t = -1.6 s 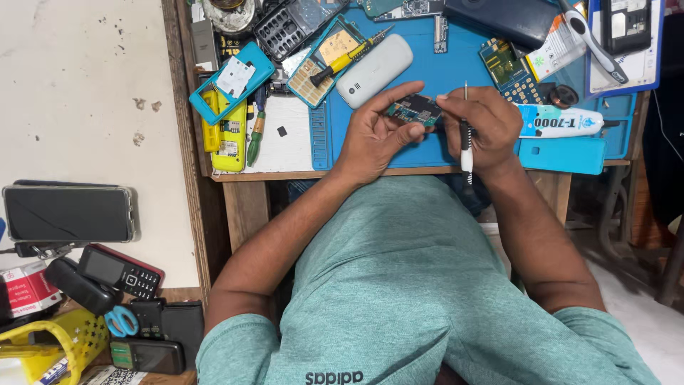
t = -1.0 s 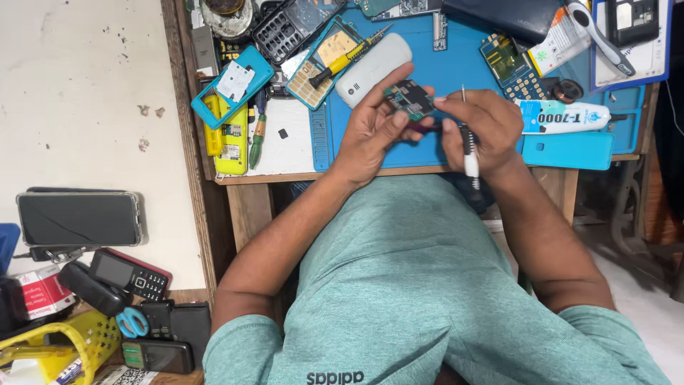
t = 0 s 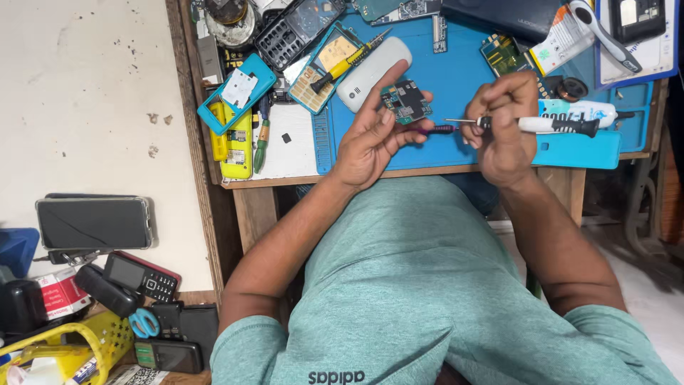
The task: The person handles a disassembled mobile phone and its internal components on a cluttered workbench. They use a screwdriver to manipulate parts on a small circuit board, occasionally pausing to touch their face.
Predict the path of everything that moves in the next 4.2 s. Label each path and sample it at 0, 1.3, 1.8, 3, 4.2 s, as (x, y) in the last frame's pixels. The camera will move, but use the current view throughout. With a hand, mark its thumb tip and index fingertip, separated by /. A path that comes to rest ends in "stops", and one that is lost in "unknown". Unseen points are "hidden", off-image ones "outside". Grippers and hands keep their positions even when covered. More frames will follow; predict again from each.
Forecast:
black and white precision screwdriver: (524, 125) (478, 143) (486, 123) (473, 110) (488, 143)
left hand: (389, 110)/(400, 64) (399, 116)/(399, 68) (398, 115)/(399, 66) (382, 104)/(407, 76) (397, 115)/(411, 69)
right hand: (504, 116)/(487, 99) (438, 134)/(450, 124) (446, 124)/(454, 114) (445, 120)/(447, 104) (452, 137)/(461, 124)

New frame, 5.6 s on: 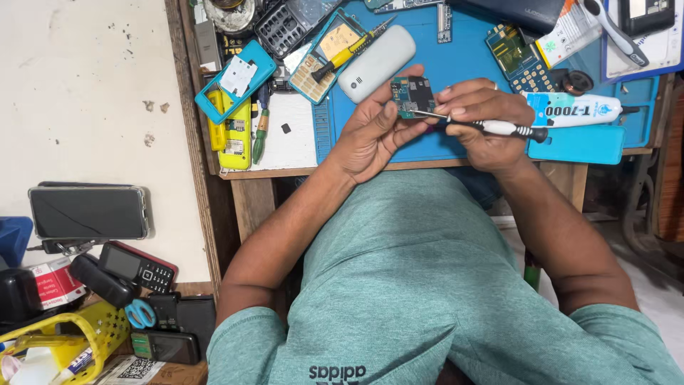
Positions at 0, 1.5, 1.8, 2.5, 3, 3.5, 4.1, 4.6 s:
black and white precision screwdriver: (481, 124) (486, 140) (482, 145) (468, 149) (474, 143) (511, 103) (501, 110) (503, 91)
left hand: (394, 102)/(419, 71) (404, 110)/(407, 56) (402, 112)/(411, 62) (397, 107)/(398, 71) (407, 115)/(399, 71) (426, 130)/(420, 75) (426, 126)/(417, 71) (430, 132)/(425, 79)
right hand: (447, 132)/(456, 116) (448, 128)/(456, 124) (445, 134)/(454, 129) (435, 132)/(443, 130) (437, 129)/(454, 123) (462, 104)/(472, 96) (453, 110)/(463, 104) (460, 101)/(470, 99)

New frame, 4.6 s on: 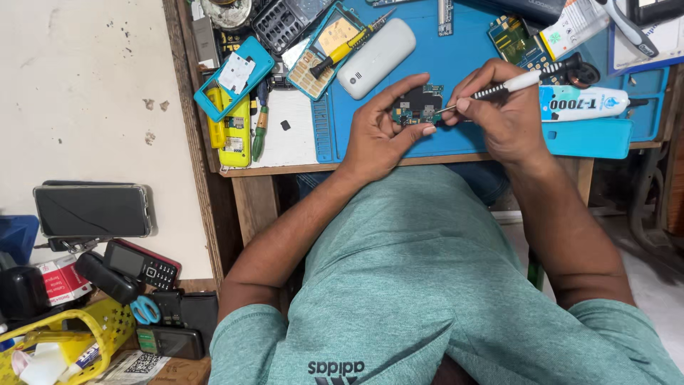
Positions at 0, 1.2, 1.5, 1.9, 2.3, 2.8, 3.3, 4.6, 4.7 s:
small green circuit board: (418, 105) (426, 117) (426, 112) (420, 107) (419, 101) (419, 71) (410, 83) (407, 88) (404, 81)
black and white precision screwdriver: (504, 88) (493, 74) (494, 69) (495, 76) (513, 105) (213, 216) (149, 248) hidden hidden
left hand: (431, 129)/(425, 76) (434, 138)/(439, 96) (436, 138)/(437, 93) (434, 119)/(432, 81) (431, 115)/(426, 77) (436, 96)/(428, 70) (436, 93)/(435, 67) (423, 96)/(424, 66) (419, 93)/(420, 64)
right hand: (460, 98)/(471, 96) (458, 101)/(461, 101) (465, 98)/(464, 96) (494, 85)/(494, 86) (482, 83)/(468, 71) (203, 238)/(180, 213) (138, 270)/(103, 246) (329, 343)/(323, 330) (337, 317)/(334, 311)

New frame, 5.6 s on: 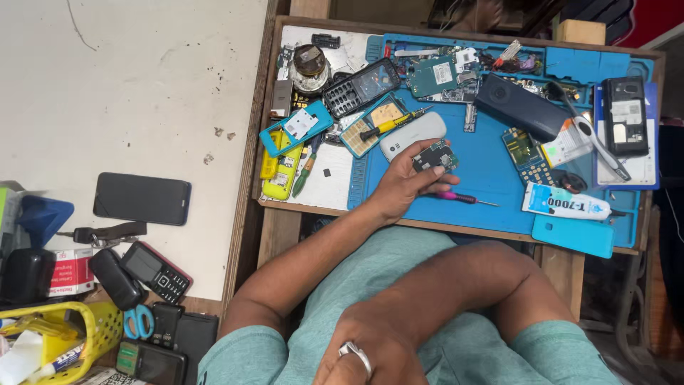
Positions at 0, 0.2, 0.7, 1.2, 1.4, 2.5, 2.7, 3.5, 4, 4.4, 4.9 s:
right hand: (349, 373)/(352, 373) (344, 375)/(357, 370) (347, 373)/(338, 384) (346, 379)/outside (352, 376)/outside outside (344, 384)/outside outside outside (359, 378)/(366, 382) outside

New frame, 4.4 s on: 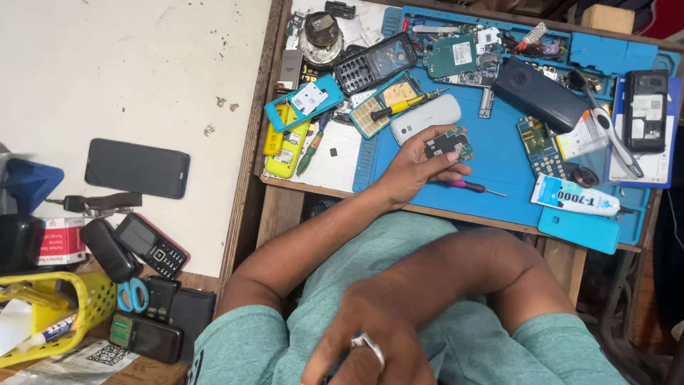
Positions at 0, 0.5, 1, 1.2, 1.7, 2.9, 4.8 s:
left hand: (454, 155)/(462, 130) (455, 155)/(463, 130) (453, 154)/(461, 129) (452, 154)/(460, 130) (451, 154)/(456, 140) (456, 149)/(447, 145) (460, 147)/(453, 137)
right hand: (358, 361)/(364, 364) (360, 377)/(371, 377) (360, 380)/(363, 378) (366, 375)/(369, 375) (354, 359)/(352, 361) (357, 328)/(363, 331) (339, 300)/(343, 312)

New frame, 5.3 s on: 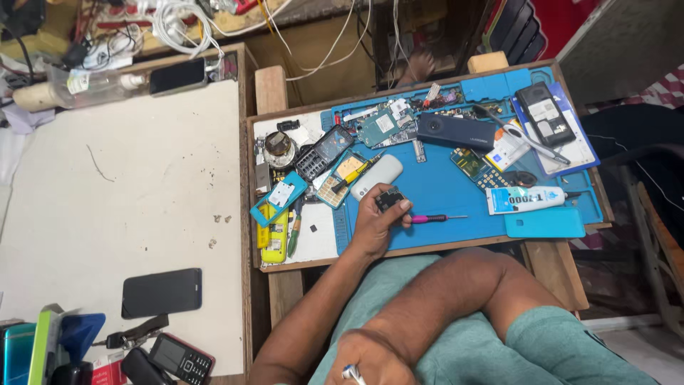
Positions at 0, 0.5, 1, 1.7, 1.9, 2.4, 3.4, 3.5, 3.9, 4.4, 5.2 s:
black and white precision screwdriver: hidden hidden hidden hidden hidden hidden hidden hidden (233, 305) (206, 340) (366, 201)
smartphone in a clear case: hidden hidden hidden hidden hidden hidden hidden hidden (146, 340) (121, 380) (193, 308)
right hand: (359, 372)/(364, 382) outside outside outside outside outside outside outside (220, 354)/(229, 309) (199, 371)/(181, 346) (363, 217)/(355, 200)

